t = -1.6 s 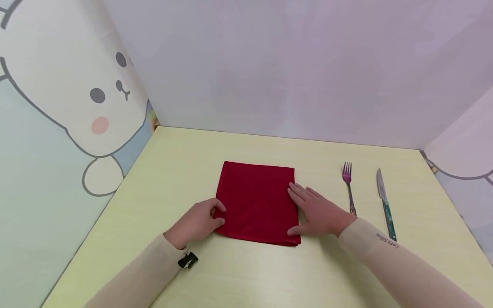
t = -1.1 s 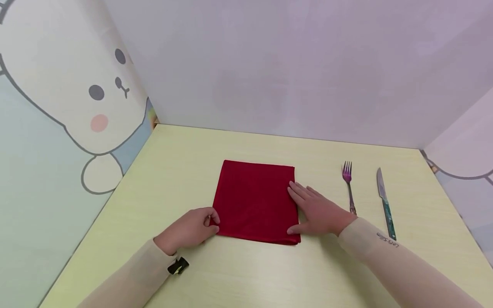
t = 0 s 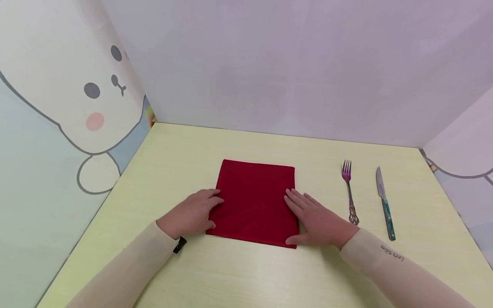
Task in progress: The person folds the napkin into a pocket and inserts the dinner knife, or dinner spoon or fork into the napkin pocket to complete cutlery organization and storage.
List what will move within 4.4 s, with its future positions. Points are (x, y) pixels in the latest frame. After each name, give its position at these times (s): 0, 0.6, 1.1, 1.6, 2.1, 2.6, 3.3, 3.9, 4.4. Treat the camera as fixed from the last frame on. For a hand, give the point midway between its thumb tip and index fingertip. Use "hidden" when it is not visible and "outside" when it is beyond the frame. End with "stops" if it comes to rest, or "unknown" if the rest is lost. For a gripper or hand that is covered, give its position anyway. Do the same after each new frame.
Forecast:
red cloth napkin: (255, 202) (255, 201) (254, 201) (255, 201) (261, 201) (270, 207) stops
left hand: (217, 215) (222, 205) (241, 182) (240, 186) (231, 195) (228, 226) (235, 247) (237, 170) (234, 169)

